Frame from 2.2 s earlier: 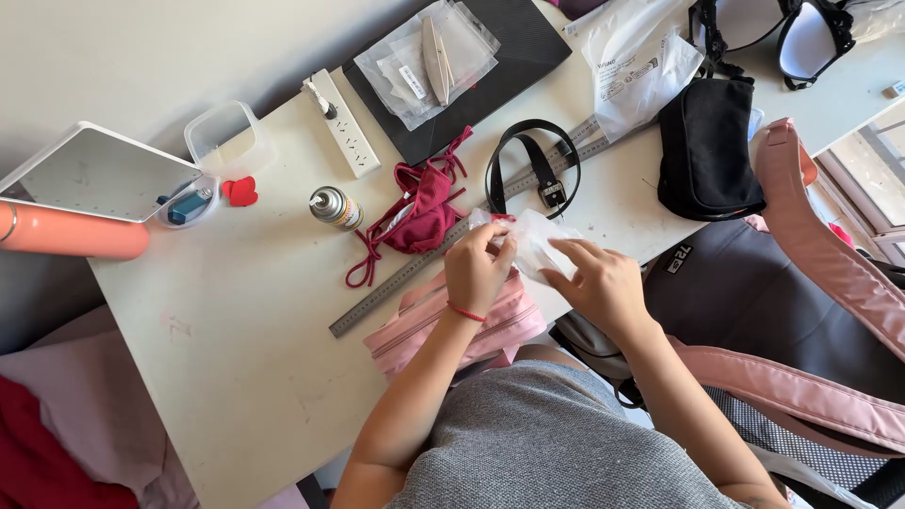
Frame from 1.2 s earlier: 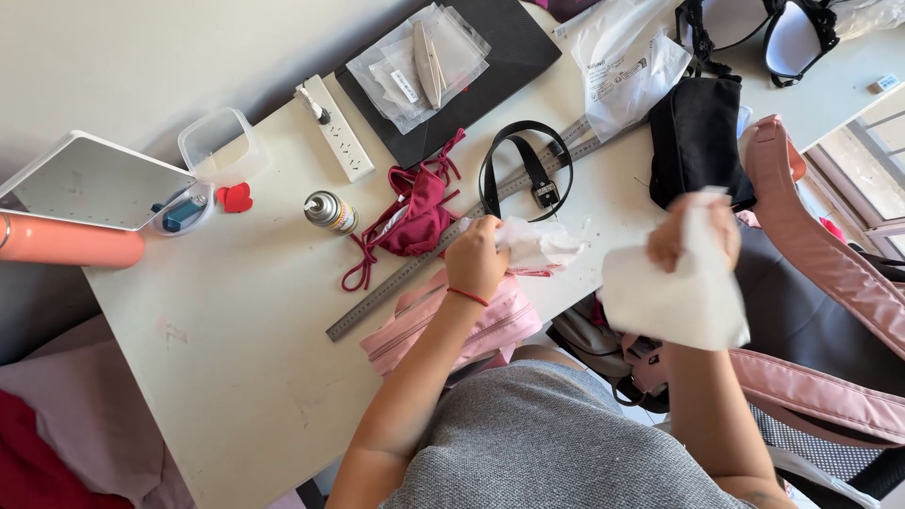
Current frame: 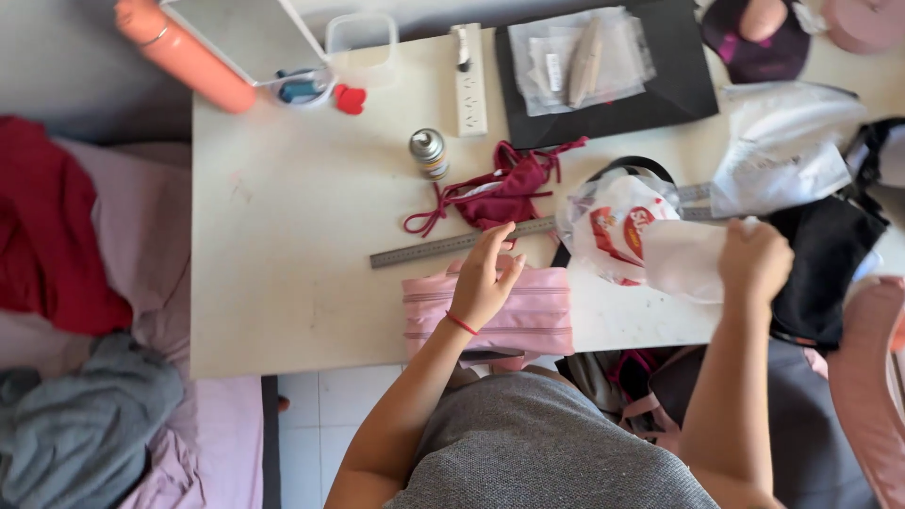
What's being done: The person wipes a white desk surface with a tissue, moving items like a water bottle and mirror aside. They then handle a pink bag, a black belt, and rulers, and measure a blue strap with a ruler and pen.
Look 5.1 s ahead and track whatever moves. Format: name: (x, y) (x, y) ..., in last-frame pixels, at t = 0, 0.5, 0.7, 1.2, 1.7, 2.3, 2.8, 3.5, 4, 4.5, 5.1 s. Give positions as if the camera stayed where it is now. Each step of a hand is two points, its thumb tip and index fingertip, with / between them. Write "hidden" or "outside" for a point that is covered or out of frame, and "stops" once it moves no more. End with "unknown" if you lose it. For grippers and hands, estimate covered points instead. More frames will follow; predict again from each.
white tissue: (684, 259) (426, 270) (346, 270) (281, 252) (286, 199) (279, 178) (271, 183) (255, 198) (326, 156) (397, 93) hidden
clear plastic container: (362, 47) (362, 47) (362, 47) (362, 47) (362, 47) (362, 47) (362, 47) (362, 47) (362, 47) (362, 47) (345, 30)
left hand: (520, 257)/(513, 227) (423, 285)/(412, 246) (318, 258)/(300, 229) (245, 274)/(248, 230) (245, 195)/(249, 168) (261, 170)/(271, 151) (229, 174)/(219, 142) (253, 194)/(264, 192) (309, 191)/(312, 165) (314, 49)/(312, 25) (322, 46)/(318, 53)
right hand: (738, 221)/(744, 243) (456, 226)/(448, 231) (365, 251)/(395, 196) (329, 225)/(333, 194) (321, 187)/(344, 172) (314, 185)/(340, 170) (293, 206)/(303, 200) (282, 181)/(260, 178) (292, 159)/(328, 143) (375, 96)/(399, 85) (393, 49)/(409, 26)

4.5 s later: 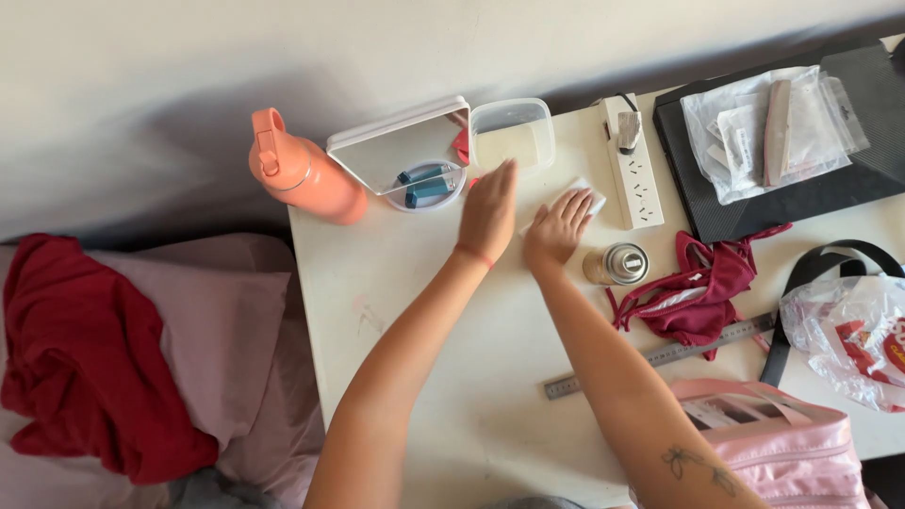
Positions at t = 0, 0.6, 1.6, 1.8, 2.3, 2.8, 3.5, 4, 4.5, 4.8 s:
white tissue: (573, 205) hidden (486, 164) (486, 198) hidden hidden (499, 270) stops
clear plastic container: (512, 136) (528, 149) (440, 243) (439, 233) (547, 160) (512, 144) stops
red flower-shaped pads: (474, 184) (474, 184) (474, 184) (460, 236) (442, 256) stops
small yellow spray can: (617, 264) (617, 264) (617, 264) (617, 264) (617, 264) (617, 264) (617, 264) (616, 243) (510, 123) (500, 133)
left hand: (510, 186)/(513, 161) (523, 184)/(521, 193) (446, 285)/(447, 279) (447, 277)/(447, 272) (545, 204)/(550, 205) (521, 183)/(523, 187) (433, 310)/(423, 289) (410, 303)/(393, 291) (412, 293)/(388, 281) (411, 291)/(386, 277)
right hand: (543, 209)/(573, 194) (565, 154)/(587, 125) (491, 181)/(483, 158) (489, 223)/(483, 196) (499, 280)/(497, 280) (488, 278)/(484, 269) (516, 276)/(514, 263) (601, 268)/(641, 221) (508, 141)/(516, 97) (501, 147)/(508, 104)

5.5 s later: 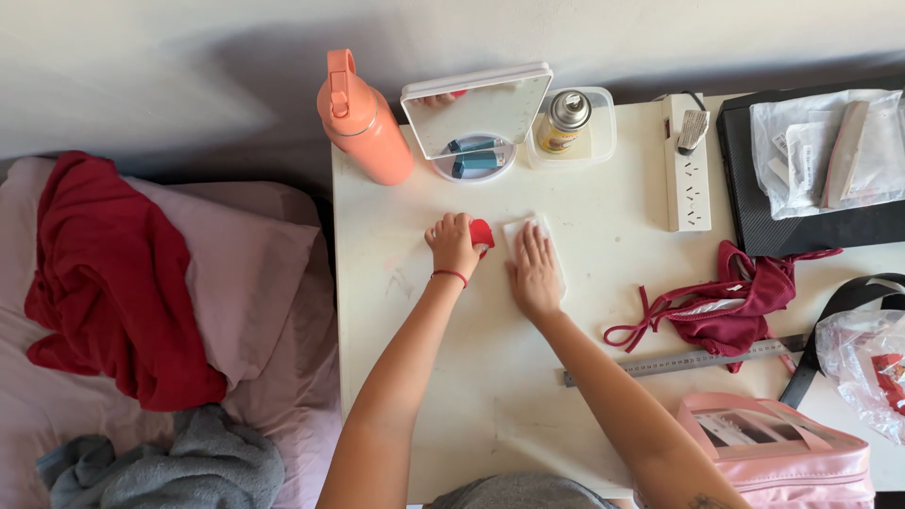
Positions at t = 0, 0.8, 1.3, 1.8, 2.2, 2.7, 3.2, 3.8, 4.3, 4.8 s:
white tissue: (534, 252) (437, 295) (518, 197) (440, 317) (493, 220) (440, 312) (528, 244) (521, 209) (490, 169) (429, 134)
red flower-shaped pads: (479, 235) (391, 292) (420, 309) (399, 289) (409, 276) (426, 257) (428, 300) stops
white vanity mirror with tray base: (475, 116) (475, 116) (475, 116) (475, 116) (475, 116) (475, 116) (475, 116) (475, 125) (412, 217) (372, 259)
left hand: (482, 244)/(469, 226) (395, 291)/(385, 282) (415, 313)/(413, 298) (390, 298)/(392, 280) (400, 288)/(402, 273) (413, 264)/(423, 256) (446, 201)/(456, 196) (456, 104)/(439, 99) (369, 227)/(359, 214) (326, 263)/(326, 257)
right hand: (509, 262)/(518, 232) (447, 301)/(424, 300) (519, 207)/(504, 190) (451, 326)/(427, 325) (500, 230)/(485, 215) (451, 322)/(430, 319) (532, 263)/(532, 238) (525, 228)/(517, 197) (488, 184)/(483, 156) (437, 155)/(418, 147)

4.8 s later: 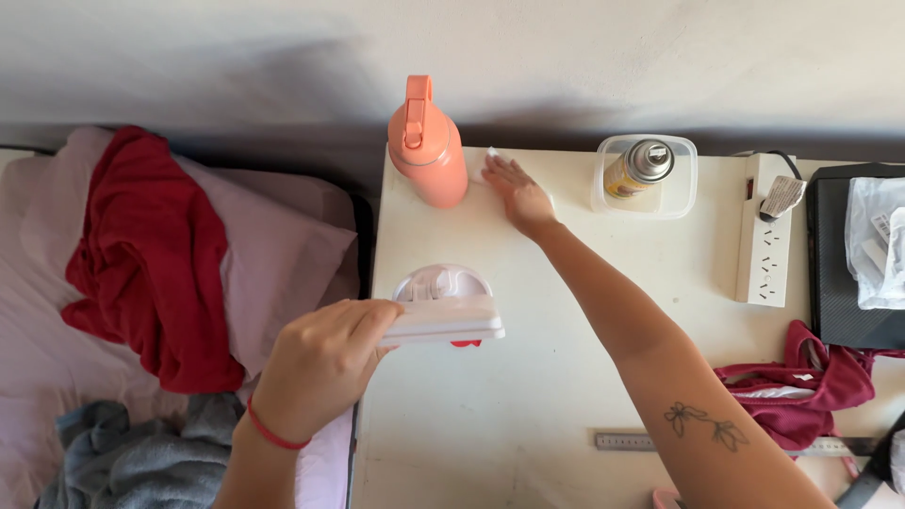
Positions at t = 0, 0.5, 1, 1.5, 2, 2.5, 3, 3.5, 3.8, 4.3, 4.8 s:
white tissue: (495, 163) (555, 203) (619, 247) (552, 276) (482, 307) (484, 308) (511, 258) (484, 223) (454, 191) (385, 153) (397, 288)
white vanity mirror with tray base: (438, 317) (440, 295) (436, 323) (499, 267) (569, 163) (558, 146) stops
coral water bottle: (427, 148) (427, 148) (427, 148) (427, 148) (427, 148) (427, 148) (427, 148) (415, 140) (330, 259) (285, 363) (286, 365)
left hand: (396, 325)/(396, 318) (391, 319)/(387, 303) (391, 355)/(384, 339) (468, 281)/(458, 260) (557, 145)/(547, 145) (547, 122)/(542, 125) (447, 150)/(344, 113) (447, 144)/(386, 112) (325, 268)/(271, 261) (289, 374)/(214, 377) (280, 378)/(207, 377)
right hand: (500, 186)/(481, 174) (512, 299)/(492, 295) (619, 253)/(610, 236) (502, 307)/(497, 298) (498, 320)/(476, 305) (504, 323)/(478, 306) (514, 280)/(504, 252) (486, 250)/(480, 223) (422, 217)/(454, 187) (409, 171)/(378, 150) (432, 288)/(388, 294)

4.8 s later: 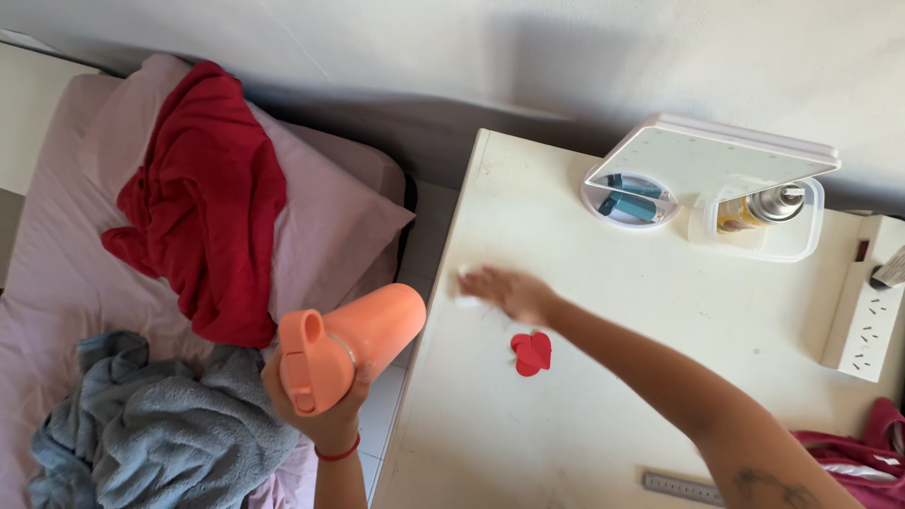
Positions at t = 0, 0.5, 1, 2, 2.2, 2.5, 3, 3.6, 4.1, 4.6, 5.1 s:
white tissue: (470, 286) (494, 323) (492, 245) (602, 352) (606, 350) (628, 360) (633, 421) (596, 412) (529, 469) (660, 306) (448, 375)
red flower-shaped pads: (530, 353) (530, 353) (530, 353) (530, 353) (530, 353) (530, 353) (571, 421) (495, 473) outside outside outside
coral water bottle: (349, 345) (374, 336) (384, 287) (520, 118) (518, 118) (520, 144) stops
left hand: (367, 364)/(292, 348) (389, 364)/(310, 345) (408, 300)/(335, 280) (580, 131)/(532, 96) (581, 131)/(532, 95) (557, 153)/(489, 105) (569, 455)/(572, 409) outside/(499, 490) outside outside outside
right hand: (505, 292)/(462, 290) (506, 342)/(492, 319) (501, 269)/(483, 251) (614, 347)/(596, 323) (619, 345)/(604, 323) (644, 364)/(639, 336) (645, 423)/(640, 396) (592, 422)/(587, 392) (557, 481)/(544, 444) (653, 311)/(656, 284) (463, 405)/(431, 370)

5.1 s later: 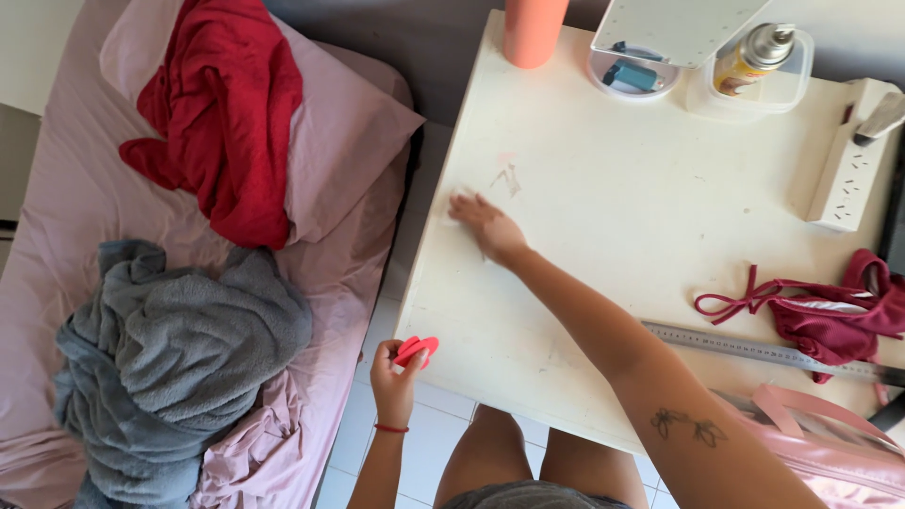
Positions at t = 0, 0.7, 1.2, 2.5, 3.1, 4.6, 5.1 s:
white tissue: (467, 212) (439, 310) (411, 321) (508, 366) (518, 314) stops
red flower-shaped pads: (414, 351) (375, 368) (349, 390) (351, 398) (503, 381) outside hidden
left hand: (422, 350)/(411, 350) (391, 365)/(368, 359) (364, 385)/(342, 384) (366, 390)/(344, 389) (515, 385)/(494, 356) outside outside
right hand: (479, 248)/(450, 207) (455, 312)/(424, 295) (423, 325)/(393, 331) (514, 364)/(488, 377) (544, 348)/(529, 331) outside outside

